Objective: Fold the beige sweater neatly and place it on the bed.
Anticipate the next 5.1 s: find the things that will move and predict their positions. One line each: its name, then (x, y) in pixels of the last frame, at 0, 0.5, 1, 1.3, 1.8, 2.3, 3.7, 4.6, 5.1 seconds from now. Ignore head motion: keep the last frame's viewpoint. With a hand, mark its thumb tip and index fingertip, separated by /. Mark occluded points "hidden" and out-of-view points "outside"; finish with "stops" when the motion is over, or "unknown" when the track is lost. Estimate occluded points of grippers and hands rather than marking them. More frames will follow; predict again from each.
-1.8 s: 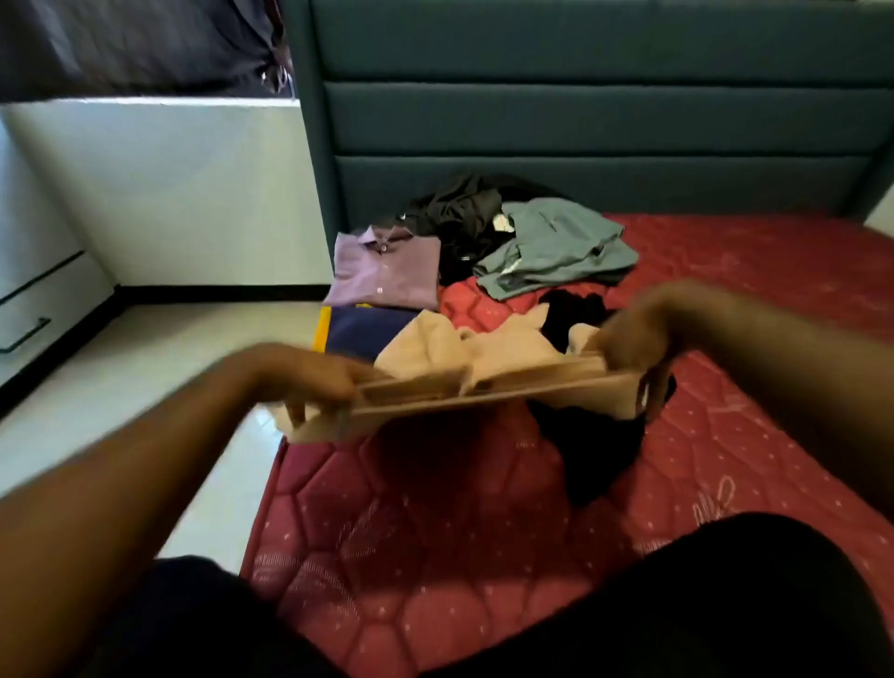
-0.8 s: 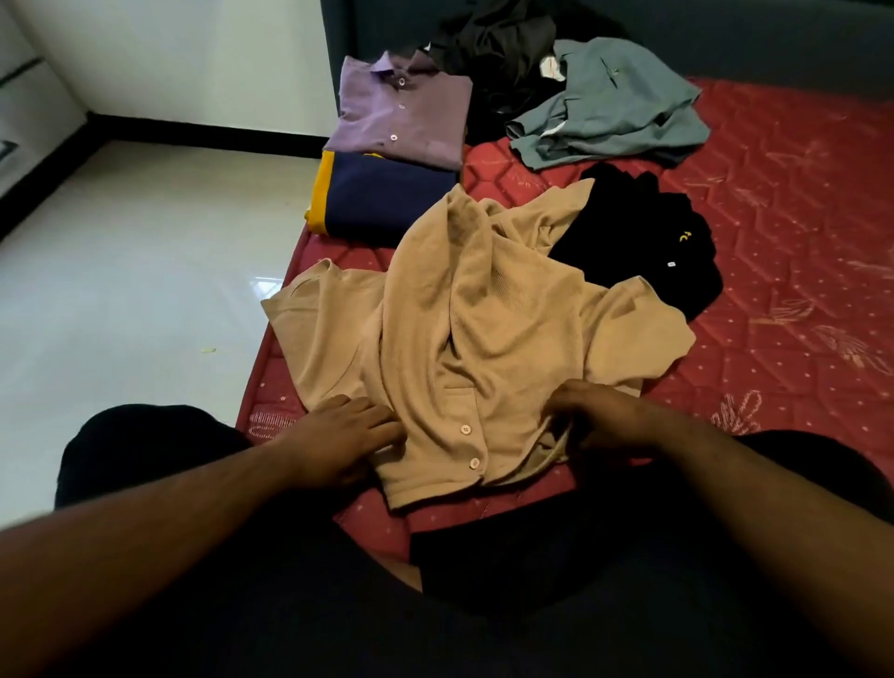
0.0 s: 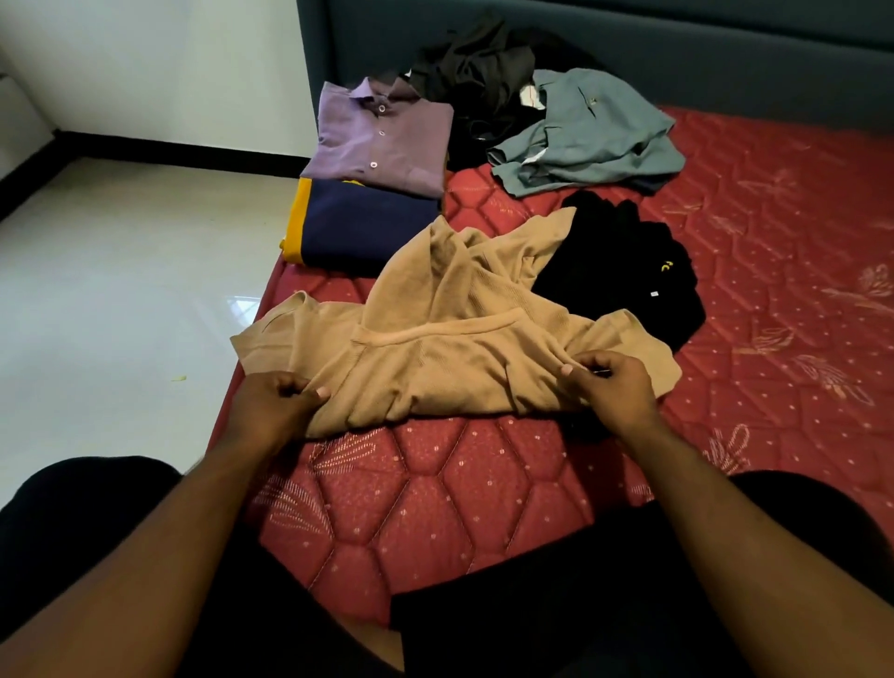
beige buttoned sweater: (461, 328) (448, 327) (488, 248) (505, 256) (486, 160) (455, 311) (472, 327) (438, 320) (442, 319)
left hand: (331, 386)/(319, 397) (333, 410)/(317, 406) (279, 168)/(287, 160) (354, 289)/(358, 293) (326, 115)/(323, 112) (450, 393)/(458, 381) (451, 364)/(463, 332) (365, 416)/(349, 367) (418, 436)/(402, 388)
right hand: (562, 366)/(564, 366) (546, 401)/(559, 389) (656, 189)/(675, 177) (542, 364)/(564, 356) (624, 153)/(633, 153) (462, 417)/(465, 370) (475, 460)/(457, 428) (473, 401)/(461, 389) (476, 375)/(464, 364)

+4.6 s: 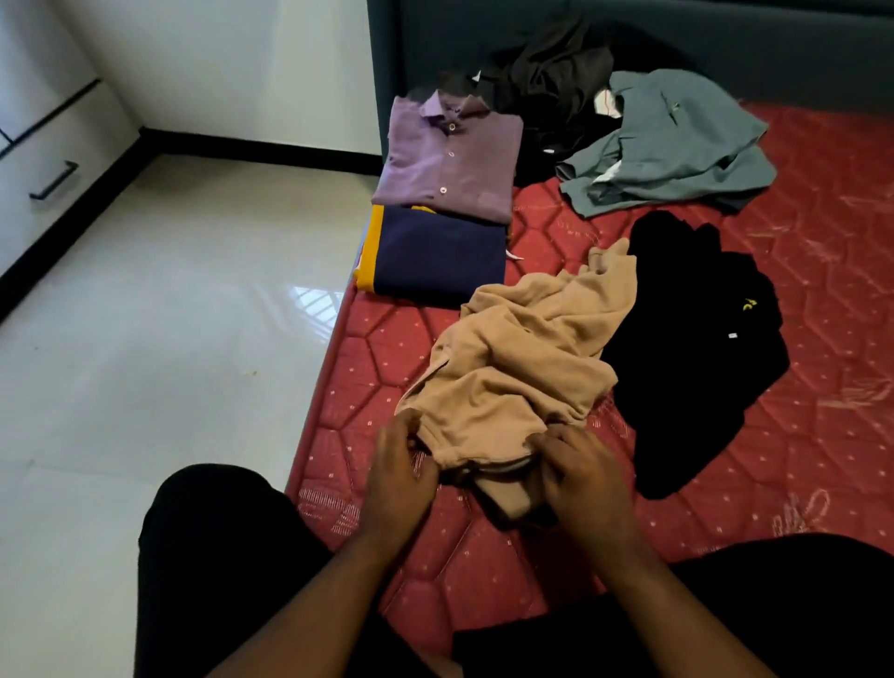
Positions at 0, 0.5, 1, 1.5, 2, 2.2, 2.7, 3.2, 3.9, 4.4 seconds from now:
beige buttoned sweater: (510, 370) (514, 371) (554, 350) (622, 351) (662, 260) (664, 247) outside outside outside outside
left hand: (434, 456)/(422, 410) (486, 485)/(471, 433) (550, 376)/(525, 339) (556, 310)/(550, 290) (601, 130)/(616, 140) (623, 86)/(624, 105) unknown
right hand: (543, 459)/(530, 443) (548, 435)/(535, 421) (568, 336)/(560, 329) (678, 234)/(644, 222) (763, 137)/(788, 126) (777, 127)/(795, 109) outside unknown

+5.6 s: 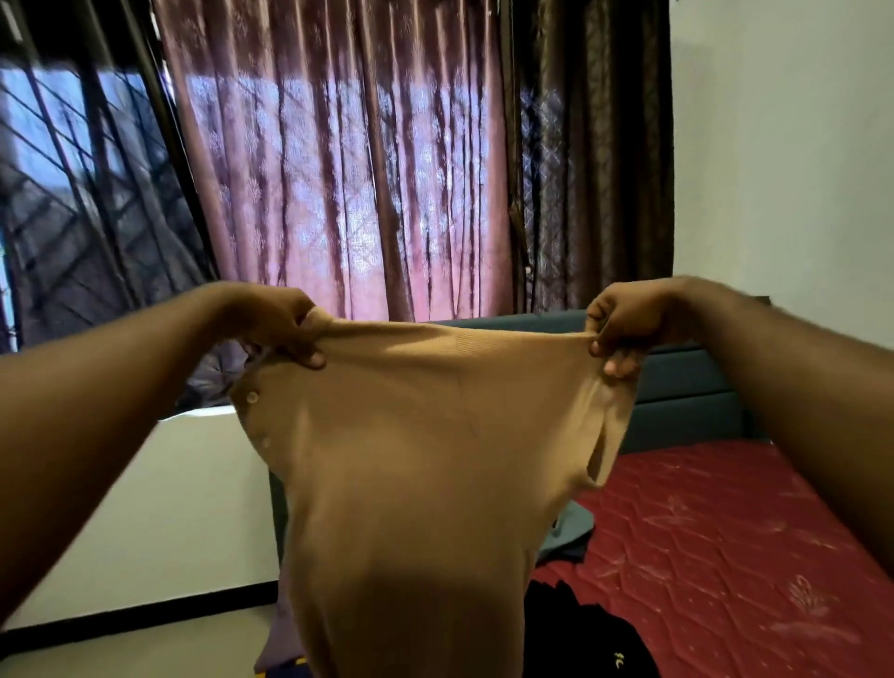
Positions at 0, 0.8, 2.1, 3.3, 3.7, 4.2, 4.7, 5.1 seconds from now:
beige buttoned sweater: (426, 482) (435, 370) (434, 454) outside outside outside outside outside
left hand: (313, 375)/(308, 357) (338, 251)/(347, 253) (332, 321)/(333, 324) outside outside outside outside outside
right hand: (602, 354)/(594, 350) (645, 240)/(623, 247) (600, 327)/(583, 331) outside outside outside outside outside

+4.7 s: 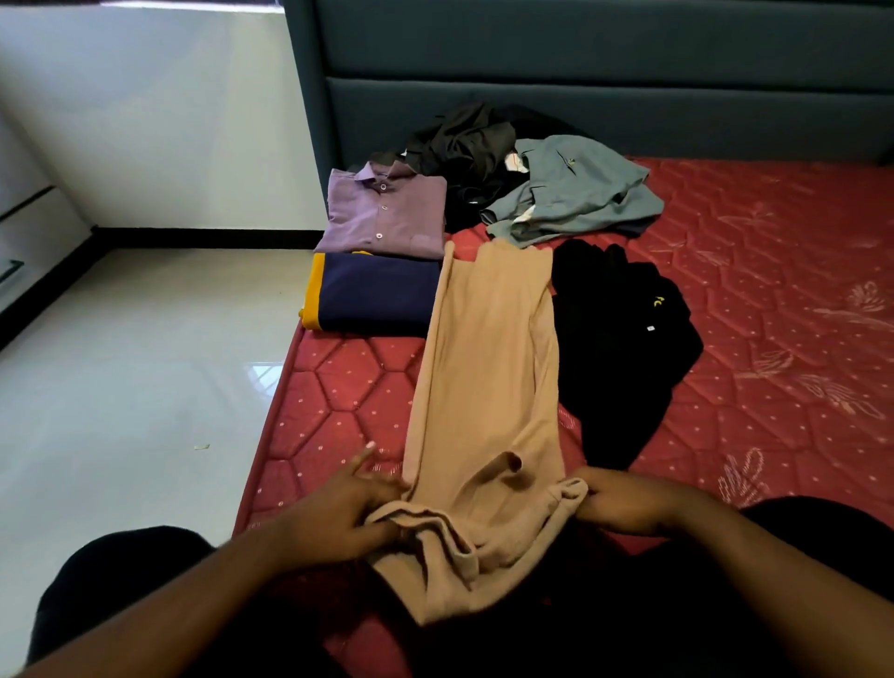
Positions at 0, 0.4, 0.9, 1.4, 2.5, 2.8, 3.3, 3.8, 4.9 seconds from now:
beige buttoned sweater: (486, 412) (496, 396) (491, 358) (485, 355) (449, 410) (363, 328) (373, 285) (358, 272) (363, 274)
black logo T-shirt: (624, 343) (624, 343) (624, 343) (624, 343) (624, 343) (624, 343) (624, 343) (624, 343) (479, 400)
left hand: (405, 530)/(404, 528) (433, 412)/(432, 427) (452, 422)/(434, 369) (403, 415)/(416, 409) (400, 399)/(368, 363) (300, 332)/(250, 290) (360, 265)/(357, 239) (445, 278)/(446, 245) (501, 453)/(510, 407)
right hand: (555, 514)/(553, 533) (584, 448)/(534, 411) (542, 409)/(558, 377) (568, 446)/(542, 435) (489, 392)/(516, 357) (415, 305)/(441, 278) (378, 267)/(382, 252) (482, 313)/(491, 281) (557, 460)/(548, 411)

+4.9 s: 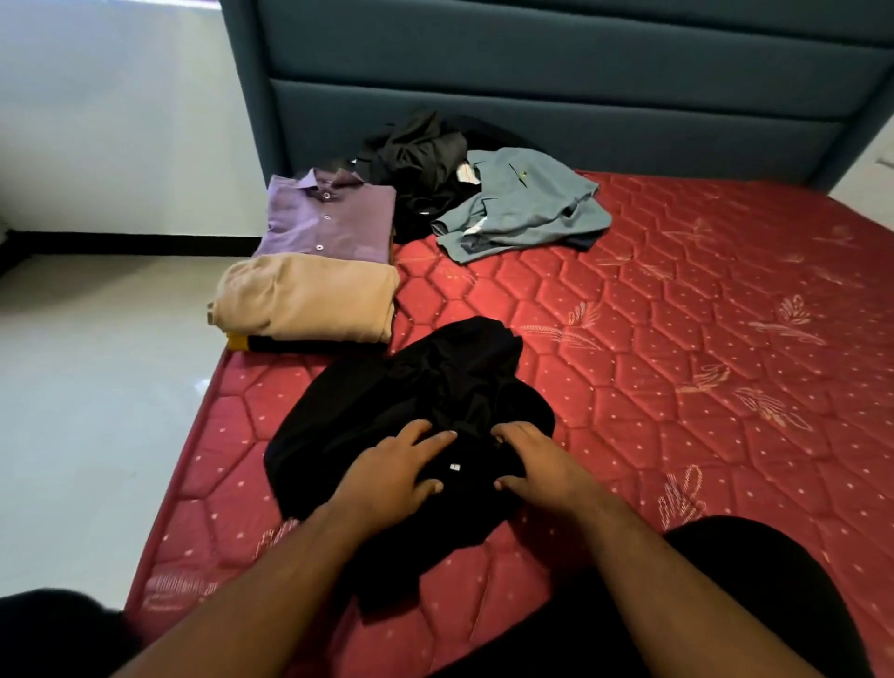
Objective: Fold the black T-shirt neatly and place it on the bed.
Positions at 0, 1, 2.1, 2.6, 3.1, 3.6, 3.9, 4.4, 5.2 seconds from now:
black logo T-shirt: (416, 426) (515, 376) (483, 170) (507, 201) (547, 104) (493, 382) (490, 385) (492, 382) (500, 371)
left hand: (440, 482)/(450, 431) (547, 362)/(533, 332) outside outside outside (364, 460)/(365, 457) (361, 422)/(354, 415) (346, 409)/(341, 411) (340, 404)/(335, 391)
right hand: (500, 486)/(491, 433) (683, 185)/(658, 193) outside outside outside (613, 490)/(606, 494) (596, 458)/(608, 459) (619, 457)/(620, 448) (621, 423)/(644, 412)

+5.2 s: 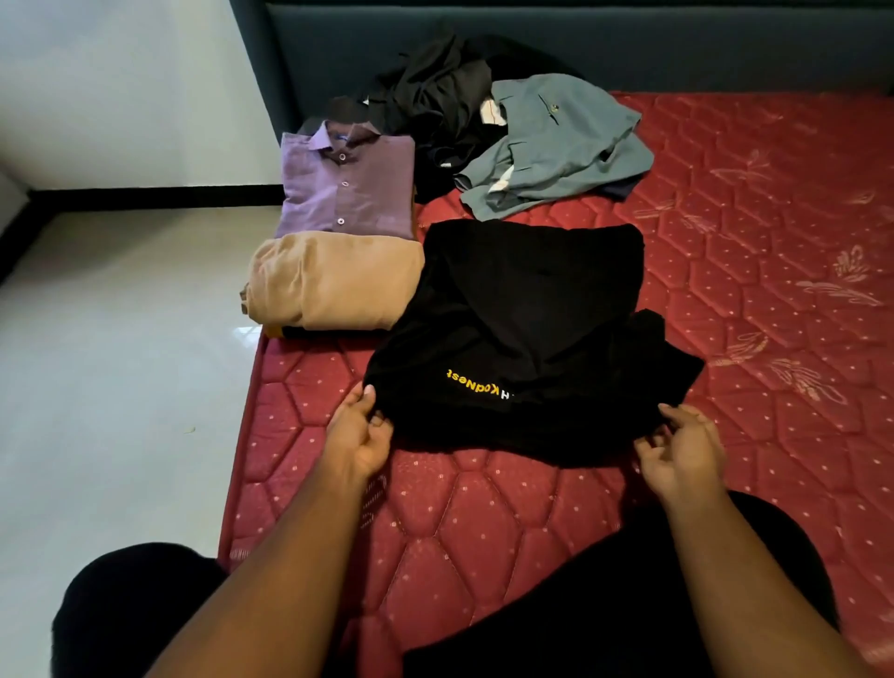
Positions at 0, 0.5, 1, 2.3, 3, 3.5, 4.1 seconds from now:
black logo T-shirt: (528, 343) (504, 327) (473, 337) (464, 325) (461, 254) (497, 210) (532, 161)
left hand: (376, 392)/(370, 381) (445, 387)/(450, 385) (374, 380)/(367, 370) (423, 348)/(417, 273) (369, 247)/(357, 221) (415, 194)/(411, 188) outside
right hand: (650, 412)/(674, 404) (493, 404)/(481, 382) (478, 401)/(462, 388) (439, 350)/(432, 335) (493, 145)/(480, 138) (520, 84)/(508, 67) outside

